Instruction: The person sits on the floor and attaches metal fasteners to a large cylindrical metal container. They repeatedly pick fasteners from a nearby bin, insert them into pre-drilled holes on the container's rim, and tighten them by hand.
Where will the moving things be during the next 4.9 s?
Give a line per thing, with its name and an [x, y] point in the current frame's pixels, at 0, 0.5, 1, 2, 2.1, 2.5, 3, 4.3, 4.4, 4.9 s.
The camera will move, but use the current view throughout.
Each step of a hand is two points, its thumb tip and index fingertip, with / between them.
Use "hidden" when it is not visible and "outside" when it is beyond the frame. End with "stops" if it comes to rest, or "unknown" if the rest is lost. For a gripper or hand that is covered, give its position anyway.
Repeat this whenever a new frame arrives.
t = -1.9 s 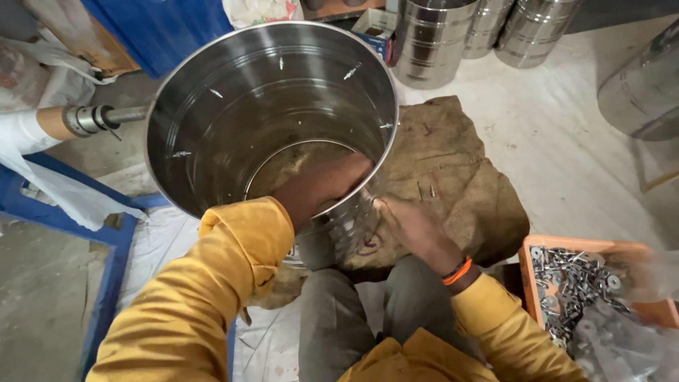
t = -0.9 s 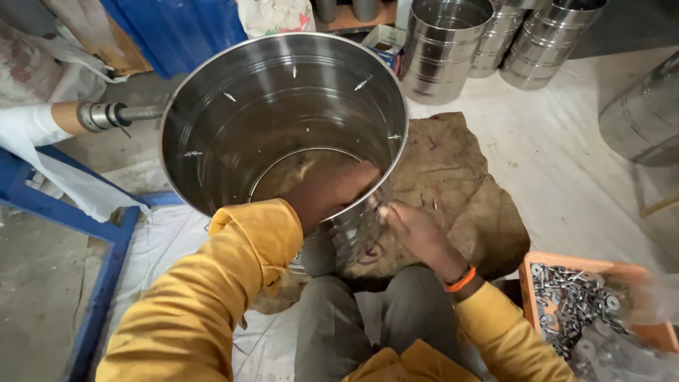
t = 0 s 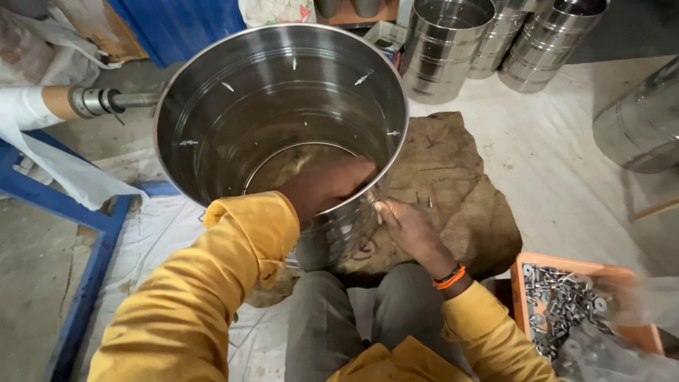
right hand: [376, 205]/[382, 217] [378, 206]/[384, 216] [381, 209]/[385, 214] [384, 214]/[386, 219] [385, 215]/[387, 219] [381, 211]/[386, 218] [383, 209]/[388, 222] [383, 212]/[394, 211] [384, 206]/[391, 212] [379, 213]/[396, 208]

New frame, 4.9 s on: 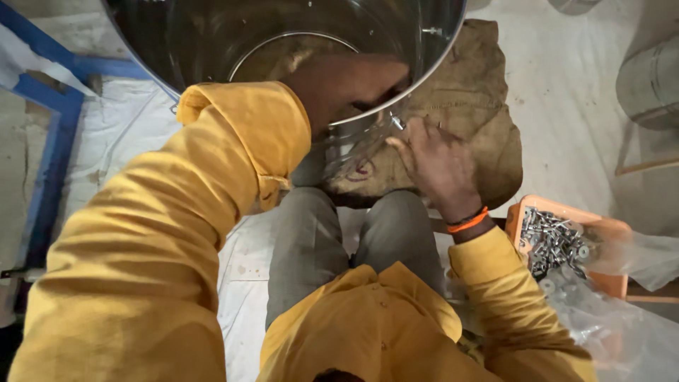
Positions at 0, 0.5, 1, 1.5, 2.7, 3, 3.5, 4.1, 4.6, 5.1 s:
large steel cylindrical container: [291, 53] [291, 53] [291, 53] [291, 53] [303, 88] [253, 48] [340, 34] [274, 25] [301, 6] [416, 27]
left hand: [395, 100]/[399, 93] [395, 99]/[401, 89] [393, 101]/[402, 90] [393, 103]/[401, 95] [328, 219]/[333, 212] [336, 199]/[341, 197] [332, 195]/[326, 182] [105, 103]/[111, 133] [379, 53]/[346, 68] [385, 109]/[365, 85]
right hand: [395, 138]/[416, 135] [400, 121]/[395, 130] [396, 132]/[413, 130] [394, 130]/[406, 130] [278, 170]/[287, 123] [230, 138]/[233, 111] [367, 108]/[377, 105] [444, 94]/[442, 89] [395, 136]/[385, 140] [388, 214]/[385, 203]

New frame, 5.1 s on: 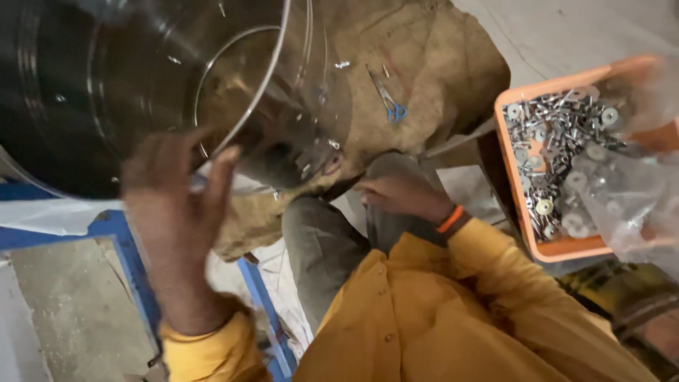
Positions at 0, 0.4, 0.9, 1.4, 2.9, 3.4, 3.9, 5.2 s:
large steel cylindrical container: [170, 90] [194, 122] [214, 142] [233, 154] [283, 146] [291, 146] stops
clear plastic bag of washers: [626, 202] [626, 202] [609, 224] [586, 202] [675, 214] stops
left hand: [237, 154]/[205, 144] [195, 183]/[155, 198] [154, 182]/[136, 192] [189, 186]/[170, 179] [206, 174]/[192, 159] [205, 196]/[162, 187] [408, 223]/[408, 227] [364, 236]/[372, 241]
right hand: [364, 198]/[359, 189] [498, 170]/[493, 145] [585, 169]/[591, 156] [591, 148]/[583, 145] [521, 163]/[522, 155] [556, 154]/[560, 153] [417, 241]/[416, 214] [546, 133]/[544, 132]

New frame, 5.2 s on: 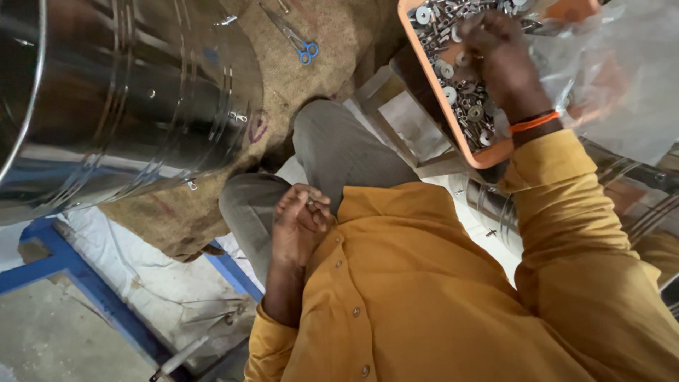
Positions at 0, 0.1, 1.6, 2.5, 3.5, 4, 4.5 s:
small metal eye bolt: hidden hidden hidden hidden [302, 184] [286, 194] [275, 180]
round metal washer: hidden hidden hidden [365, 145] [277, 196] [286, 189] [257, 184]
left hand: [302, 193]/[312, 196] [303, 192]/[313, 198] [308, 192]/[322, 187] [323, 194]/[326, 179] [278, 198]/[288, 197] [284, 196]/[290, 194] [265, 198]/[258, 189]
right hand: [467, 32]/[466, 33] [448, 51]/[451, 47] [470, 40]/[471, 32] [377, 137]/[369, 133] [310, 188]/[302, 183] [293, 197]/[293, 192] [278, 174]/[274, 169]

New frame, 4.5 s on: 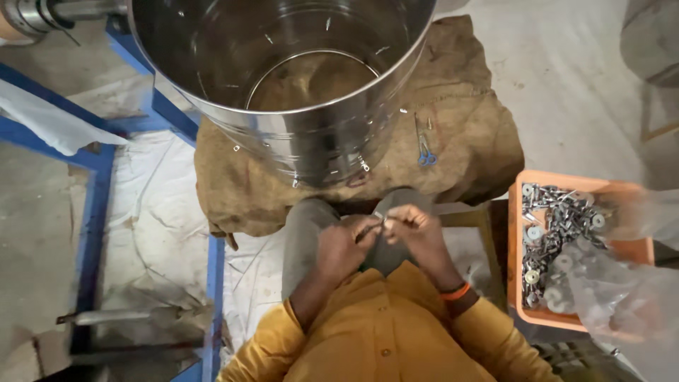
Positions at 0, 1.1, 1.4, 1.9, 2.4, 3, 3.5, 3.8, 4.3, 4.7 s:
small metal eye bolt: [383, 223] [400, 114] [406, 114] [398, 112] [395, 113] [396, 115] [401, 119] [401, 118] [401, 115] [400, 110]
left hand: [375, 230]/[375, 221] [344, 61]/[340, 78] [359, 80]/[378, 83] [368, 106]/[380, 102] [380, 106]/[382, 97] [379, 99]/[380, 93] [384, 107]/[385, 101] [381, 105]/[389, 99] [388, 102]/[395, 98] [389, 107]/[391, 98]
right hand: [389, 221]/[387, 215] [408, 124]/[412, 117] [406, 119]/[413, 108] [403, 118]/[407, 110] [402, 117]/[402, 115] [397, 124]/[402, 112] [404, 129]/[413, 125] [401, 122]/[412, 117] [408, 120]/[415, 123] [403, 115]/[406, 131]

